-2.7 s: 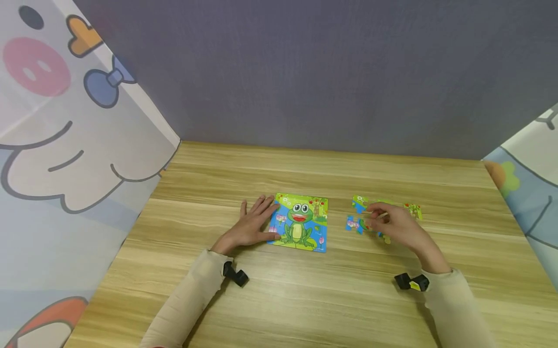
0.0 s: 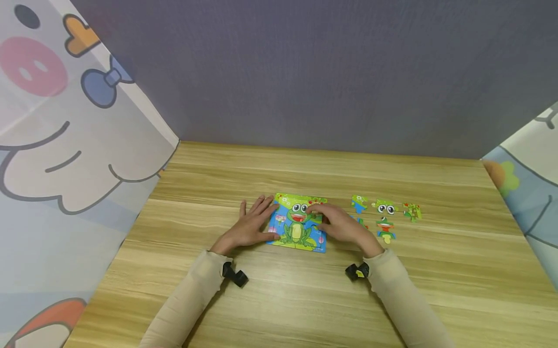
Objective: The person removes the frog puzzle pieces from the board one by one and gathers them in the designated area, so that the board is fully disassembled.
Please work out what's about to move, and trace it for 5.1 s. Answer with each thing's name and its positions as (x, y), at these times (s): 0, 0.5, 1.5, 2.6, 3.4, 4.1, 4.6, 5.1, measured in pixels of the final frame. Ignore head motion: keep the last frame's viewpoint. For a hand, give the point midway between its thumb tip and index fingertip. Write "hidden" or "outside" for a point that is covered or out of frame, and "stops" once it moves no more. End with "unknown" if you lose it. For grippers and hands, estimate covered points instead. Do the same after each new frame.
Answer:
green and blue pond puzzle piece: (316, 219) (317, 220) (320, 217) (395, 226) (416, 234) stops
right hand: (312, 223) (312, 223) (320, 213) (399, 226) (424, 234) (428, 233) (411, 229) (346, 223)

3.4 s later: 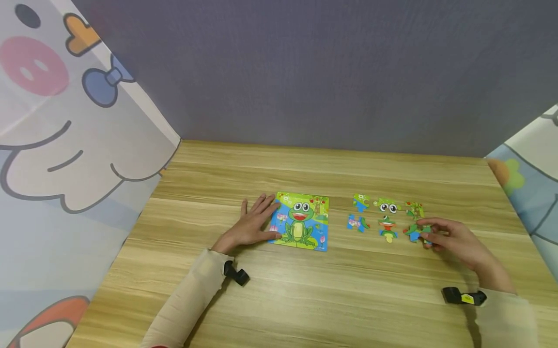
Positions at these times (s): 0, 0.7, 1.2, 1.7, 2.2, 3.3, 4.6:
right hand: (426, 233) (430, 232) (413, 228) (348, 222) (292, 227) (281, 234) (280, 228)

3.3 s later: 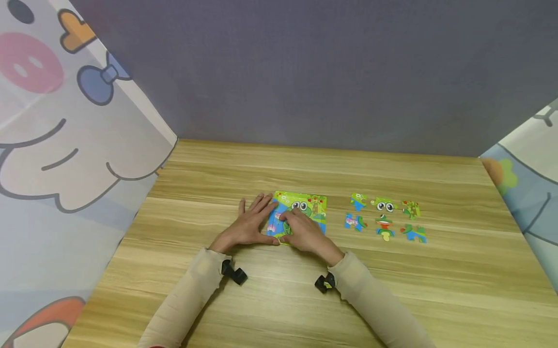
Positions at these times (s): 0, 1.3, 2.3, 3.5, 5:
corner puzzle piece with large lotus: (276, 232) (276, 229) (317, 223) (352, 248) (351, 248)
right hand: (278, 234) (278, 227) (321, 217) (358, 242) (302, 223)

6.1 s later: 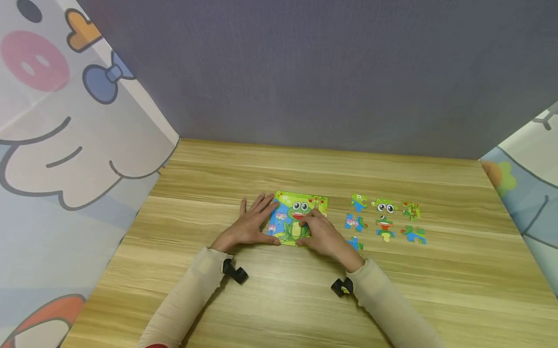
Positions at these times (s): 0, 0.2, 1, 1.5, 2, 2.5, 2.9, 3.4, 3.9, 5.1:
frog legs puzzle piece: (296, 236) (295, 236) (295, 234) (295, 233) (297, 231) (317, 229) (344, 231) (372, 242) (386, 252) (386, 255)
right hand: (297, 239) (298, 239) (298, 239) (302, 235) (304, 231) (326, 229) (356, 231) (385, 240) (402, 250) (397, 247)

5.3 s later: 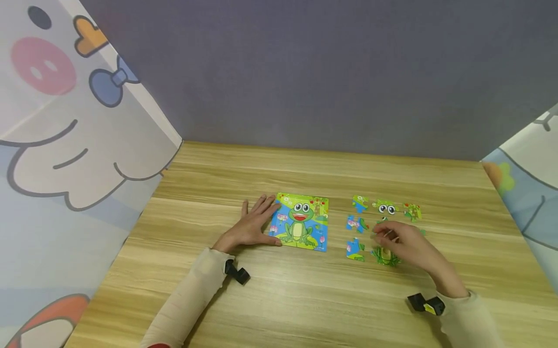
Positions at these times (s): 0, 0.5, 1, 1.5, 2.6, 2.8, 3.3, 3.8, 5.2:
blue corner puzzle piece with lily pad edge: (318, 242) (318, 242) (317, 241) (317, 238) (317, 235) (324, 233) (361, 233) (408, 243) (422, 262)
right hand: (378, 239) (329, 229) (313, 235) (313, 240) (316, 234) (323, 230) (368, 228) (418, 240) (433, 261)

